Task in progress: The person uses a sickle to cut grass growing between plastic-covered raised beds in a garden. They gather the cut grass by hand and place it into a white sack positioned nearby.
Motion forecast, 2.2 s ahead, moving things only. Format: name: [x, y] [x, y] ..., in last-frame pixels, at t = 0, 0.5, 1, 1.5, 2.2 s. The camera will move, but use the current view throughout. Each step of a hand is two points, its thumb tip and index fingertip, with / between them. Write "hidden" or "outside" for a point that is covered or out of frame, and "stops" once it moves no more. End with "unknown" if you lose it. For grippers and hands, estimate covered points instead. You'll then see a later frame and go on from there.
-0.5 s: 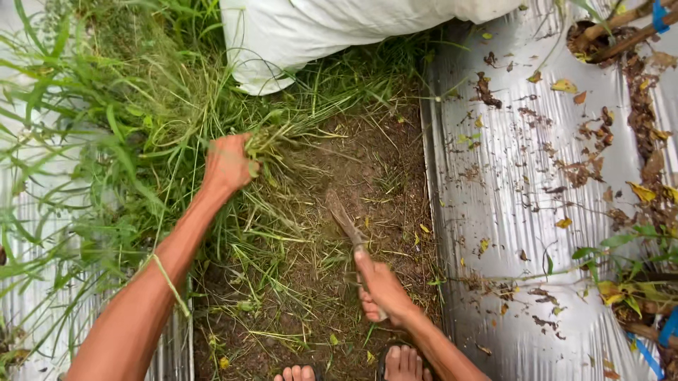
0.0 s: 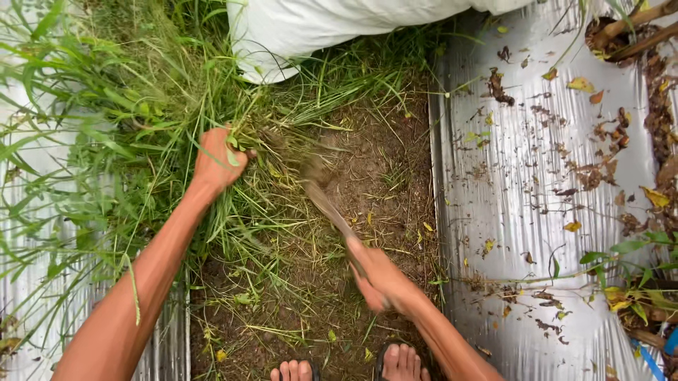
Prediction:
sickle: [341, 224] [356, 241] [351, 210] [373, 224] [388, 257]
bunch of green grass: [244, 140] [287, 160] [293, 156] [309, 187] [206, 291]
left hand: [243, 152]/[237, 154] [291, 189]/[275, 116] [286, 169]/[278, 163] [271, 217]/[296, 204] [326, 307]/[287, 220]
right hand: [354, 239]/[357, 276] [365, 268]/[362, 273] [367, 232]/[359, 256] [388, 248]/[392, 278] [397, 286]/[400, 310]

